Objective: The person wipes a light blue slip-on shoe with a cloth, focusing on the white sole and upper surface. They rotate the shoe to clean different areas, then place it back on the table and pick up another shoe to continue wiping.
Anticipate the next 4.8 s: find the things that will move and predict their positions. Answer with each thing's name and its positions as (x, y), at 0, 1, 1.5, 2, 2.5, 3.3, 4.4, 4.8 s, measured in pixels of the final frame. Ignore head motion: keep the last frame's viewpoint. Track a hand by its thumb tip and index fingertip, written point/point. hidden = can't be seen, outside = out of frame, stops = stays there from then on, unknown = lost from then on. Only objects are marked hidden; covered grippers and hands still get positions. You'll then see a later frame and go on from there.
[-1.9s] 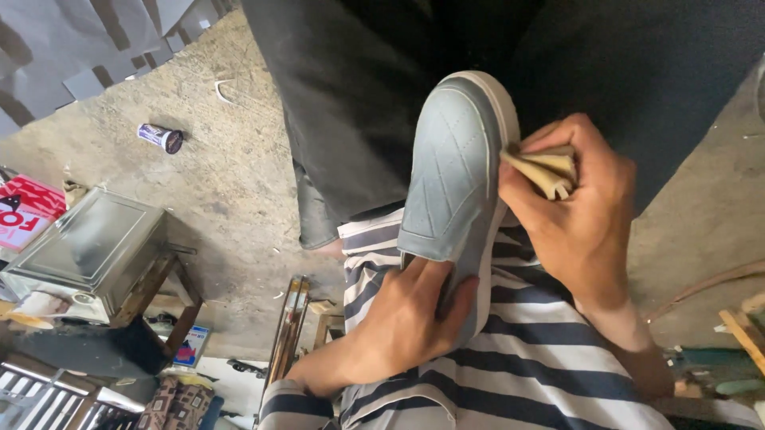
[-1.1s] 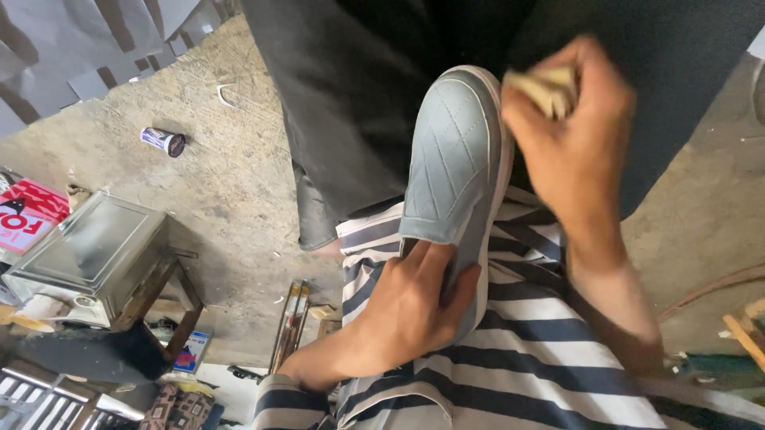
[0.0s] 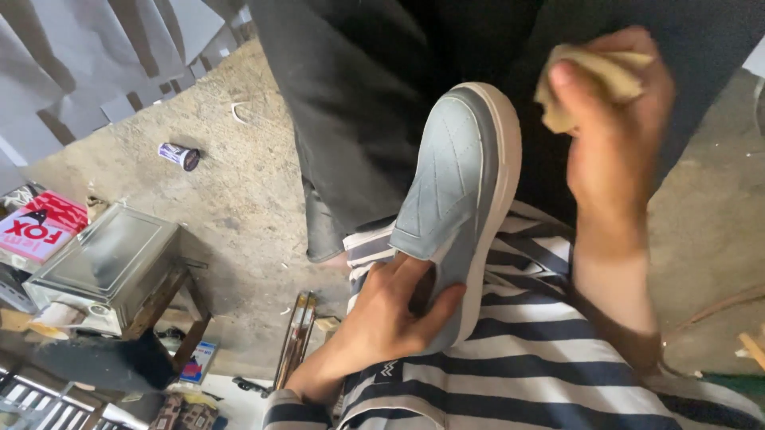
light blue slip-on shoe: (460, 205) (438, 159) (459, 162) (458, 146) (461, 130) (531, 168) (589, 151) (547, 174)
folded beige cloth: (592, 81) (689, 149) (707, 89) (566, 99) (482, 137) (686, 74) (486, 297) (564, 174)
left hand: (456, 289)/(425, 291) (420, 273)/(386, 283) (434, 283)/(421, 278) (470, 260)/(459, 248) (531, 245)/(476, 184) (542, 245)/(537, 223) (578, 283)/(593, 283) (546, 250)/(563, 240)
right hand: (562, 76)/(588, 68) (720, 152)/(676, 112) outside/(711, 55) (515, 105)/(541, 77) (454, 142)/(461, 112) (609, 107)/(626, 87) (509, 261)/(477, 278) (566, 158)/(551, 150)

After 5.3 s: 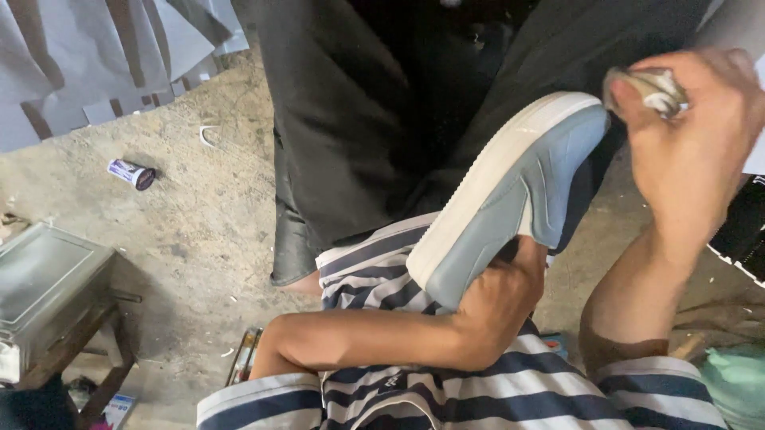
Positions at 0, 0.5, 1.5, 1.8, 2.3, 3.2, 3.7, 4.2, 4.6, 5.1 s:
light blue slip-on shoe: (512, 197) (518, 169) (495, 150) (482, 148) (498, 171) (456, 150) (410, 163) (410, 161) hidden hidden
folded beige cloth: (648, 91) (637, 77) (550, 160) (508, 175) (680, 94) (495, 231) (560, 130) (472, 194) (528, 49) (518, 30)
left hand: (524, 250)/(514, 238) (517, 260)/(493, 230) (449, 226)/(459, 171) (436, 235)/(447, 167) (429, 270)/(448, 215) (361, 216)/(363, 254) (420, 249)/(415, 257) (387, 201)/(372, 244) outside unknown
right hand: (601, 96)/(621, 86) (621, 59)/(638, 54) (528, 141)/(545, 134) (482, 153)/(490, 149) (653, 79)/(674, 56) (474, 216)/(501, 200) (507, 108)/(529, 96) (459, 171)/(463, 167) (505, 40)/(518, 25) (496, 26)/(499, 12)

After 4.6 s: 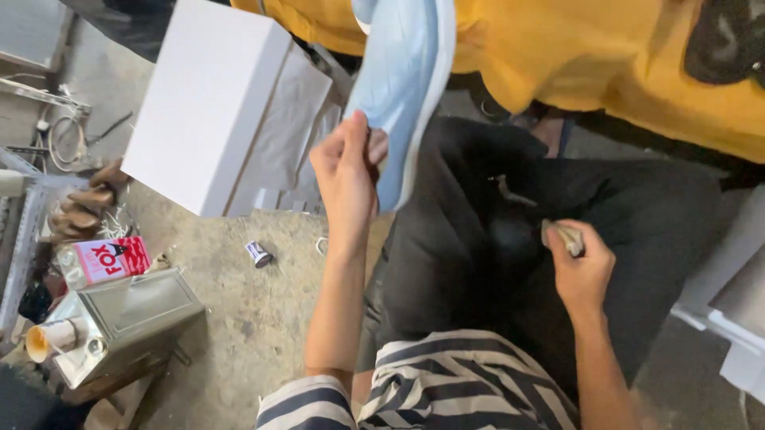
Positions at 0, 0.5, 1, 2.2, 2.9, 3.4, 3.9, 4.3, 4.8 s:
light blue slip-on shoe: (400, 90) outside outside outside hidden hidden hidden hidden hidden
light blue slip-on shoe: hidden outside outside (421, 102) (446, 231) (448, 233) (458, 259) (461, 256) (470, 263)
folded beige cloth: (567, 238) (561, 227) (548, 220) (564, 230) (477, 242) (471, 254) (486, 256) (463, 284) (571, 226)
left hand: (357, 110)/(357, 152) outside outside (399, 134)/(387, 134) (440, 263)/(435, 261) (447, 269)/(443, 262) (421, 260)/(442, 282) (442, 269)/(437, 298) (444, 273)/(454, 277)
right hand: (551, 229)/(560, 223) (547, 221)/(550, 215) (537, 220)/(543, 211) (550, 228)/(558, 220) (465, 227)/(468, 225) (463, 230)/(464, 230) (475, 245)/(472, 241) (472, 263)/(467, 256) (547, 223)/(555, 219)

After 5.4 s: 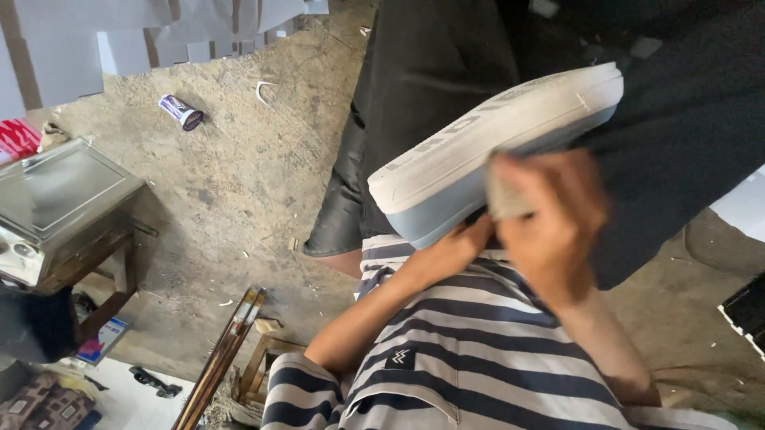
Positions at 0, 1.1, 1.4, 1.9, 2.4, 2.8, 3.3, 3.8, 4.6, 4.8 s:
light blue slip-on shoe: (484, 155) (496, 147) (510, 208) (487, 215) (492, 180) (442, 89) (445, 74) (434, 78) (428, 78) (419, 79)
folded beige cloth: (506, 191) (743, 176) (751, 231) (751, 302) outside (526, 132) (515, 44) (477, 139) (474, 152) (453, 81)
left hand: (487, 197)/(486, 189) (442, 192)/(456, 163) (386, 203)/(438, 185) (442, 270)/(416, 251) (421, 228)/(433, 187) (366, 117)/(390, 128) (386, 101)/(410, 103) (372, 110)/(392, 95) (350, 106)/(398, 96) (350, 100)/(400, 95)
right hand: (482, 180)/(487, 176) (691, 155)/(716, 145) (714, 226)/(738, 201) (711, 276)/(744, 251) (742, 208)/outside (503, 122)/(516, 105) (483, 34)/(502, 26) (470, 110)/(476, 99) (444, 134)/(453, 123) (443, 68)/(440, 65)

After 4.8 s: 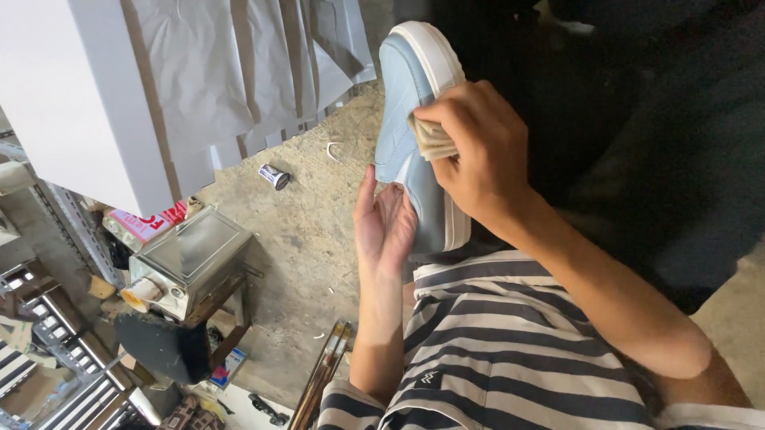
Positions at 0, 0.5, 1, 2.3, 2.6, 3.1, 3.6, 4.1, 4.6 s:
light blue slip-on shoe: (418, 134) (425, 127) (430, 135) (469, 177) (471, 165) (483, 147) (475, 141) (478, 138) (482, 138)
folded beige cloth: (433, 136) (421, 195) (467, 89) (568, 93) (561, 80) (592, 156) (545, 127) (541, 148) (591, 107)
left hand: (364, 160)/(406, 148) (368, 165)/(402, 157) (382, 169)/(402, 151) (399, 220)/(408, 205) (435, 218)/(402, 188) (511, 198)/(460, 98) (515, 188)/(456, 97) stops
right hand: (424, 128)/(418, 127) (422, 184)/(413, 184) (442, 83)/(457, 74) (541, 84)/(548, 78) (535, 78)/(545, 65) (562, 148)/(575, 130) (522, 112)/(543, 109) (515, 129)/(532, 124) (559, 103)/(574, 93)

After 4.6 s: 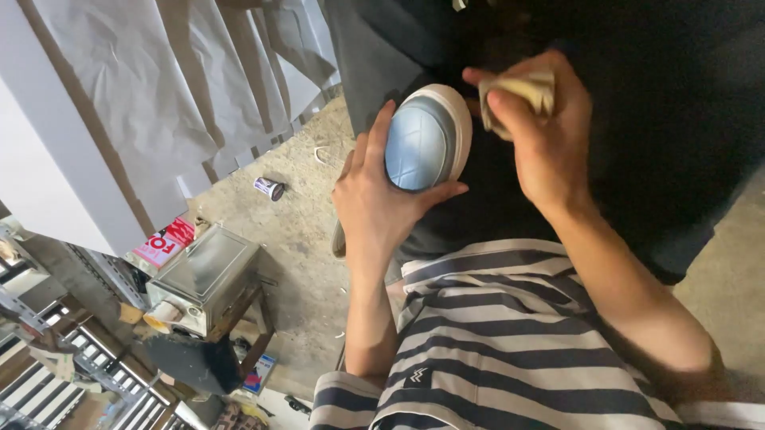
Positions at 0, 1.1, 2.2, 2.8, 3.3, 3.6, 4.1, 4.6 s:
folded beige cloth: (520, 98) (498, 130) (490, 129) (494, 107) (501, 125) (500, 106) (500, 127) (501, 101)
right hand: (488, 98)/(502, 86) (469, 129)/(483, 123) (464, 120)/(479, 122) (468, 106)/(481, 111) (475, 121)/(484, 127) (473, 109)/(486, 114) (475, 123)/(485, 127) (471, 102)/(485, 109)

